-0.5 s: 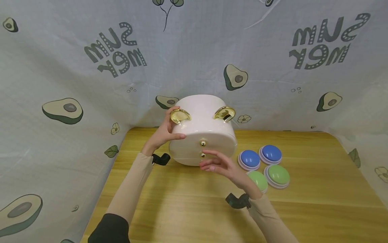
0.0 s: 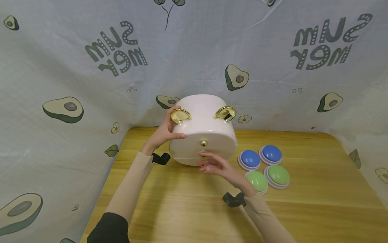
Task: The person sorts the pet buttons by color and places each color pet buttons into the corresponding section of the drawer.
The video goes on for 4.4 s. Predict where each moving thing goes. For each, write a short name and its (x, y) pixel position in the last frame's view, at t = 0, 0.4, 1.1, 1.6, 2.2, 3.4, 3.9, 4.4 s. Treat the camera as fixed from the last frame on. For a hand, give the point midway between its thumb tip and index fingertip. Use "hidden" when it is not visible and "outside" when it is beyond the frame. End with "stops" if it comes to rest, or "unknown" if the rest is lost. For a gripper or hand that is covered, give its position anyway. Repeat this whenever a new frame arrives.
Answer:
white drawer with gold knob: (203, 154) (203, 154) (204, 155) (204, 156) (204, 158) (204, 168) (204, 171) (204, 173)
right hand: (210, 163) (209, 160) (209, 160) (210, 165) (211, 171) (212, 196) (212, 203) (212, 208)

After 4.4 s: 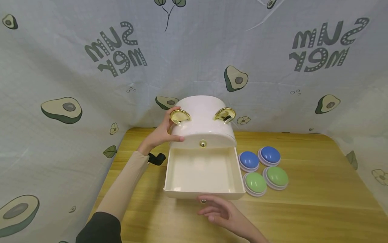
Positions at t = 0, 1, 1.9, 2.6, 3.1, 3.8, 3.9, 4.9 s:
right hand: (211, 209) (213, 207) (230, 203) (266, 180) (269, 179) (270, 183) (270, 183) (266, 183)

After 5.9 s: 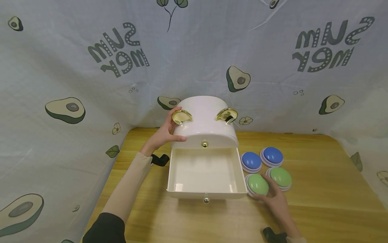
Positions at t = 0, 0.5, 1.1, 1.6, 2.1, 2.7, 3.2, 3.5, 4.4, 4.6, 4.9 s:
green pet button: (257, 185) (261, 181) (268, 171) (260, 167) (240, 166) (207, 170) (195, 170) (189, 172) (184, 175) (187, 180) (187, 180)
right hand: (267, 185) (273, 181) (282, 172) (272, 167) (253, 165) (217, 168) (203, 168) (196, 170) (191, 173) stops

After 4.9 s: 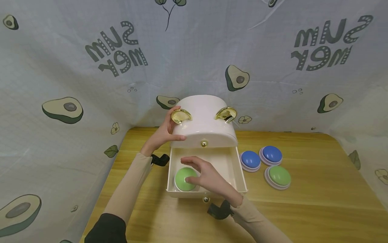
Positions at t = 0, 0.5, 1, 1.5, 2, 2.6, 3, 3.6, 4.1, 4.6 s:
right hand: (190, 171) (203, 166) (228, 160) (253, 159) (271, 161) (285, 166) (289, 167) (293, 170) (292, 172) (290, 174)

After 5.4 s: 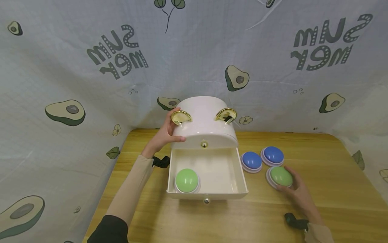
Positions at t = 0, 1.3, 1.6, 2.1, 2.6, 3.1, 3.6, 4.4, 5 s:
green pet button: (279, 178) (283, 172) (282, 168) (277, 162) (264, 163) (251, 163) (236, 166) (224, 169) (218, 173)
right hand: (291, 176) (295, 171) (295, 167) (290, 162) (278, 162) (264, 162) (249, 164) (235, 167) (226, 172)

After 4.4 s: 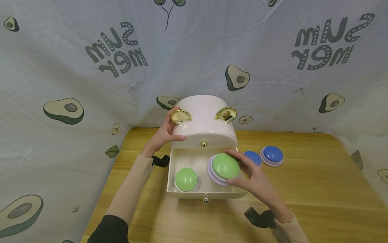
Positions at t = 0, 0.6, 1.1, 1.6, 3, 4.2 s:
green pet button: (224, 169) (218, 173) (217, 174) (216, 178) stops
right hand: (235, 166) (226, 172) (224, 172) (224, 172) (231, 196) (214, 221)

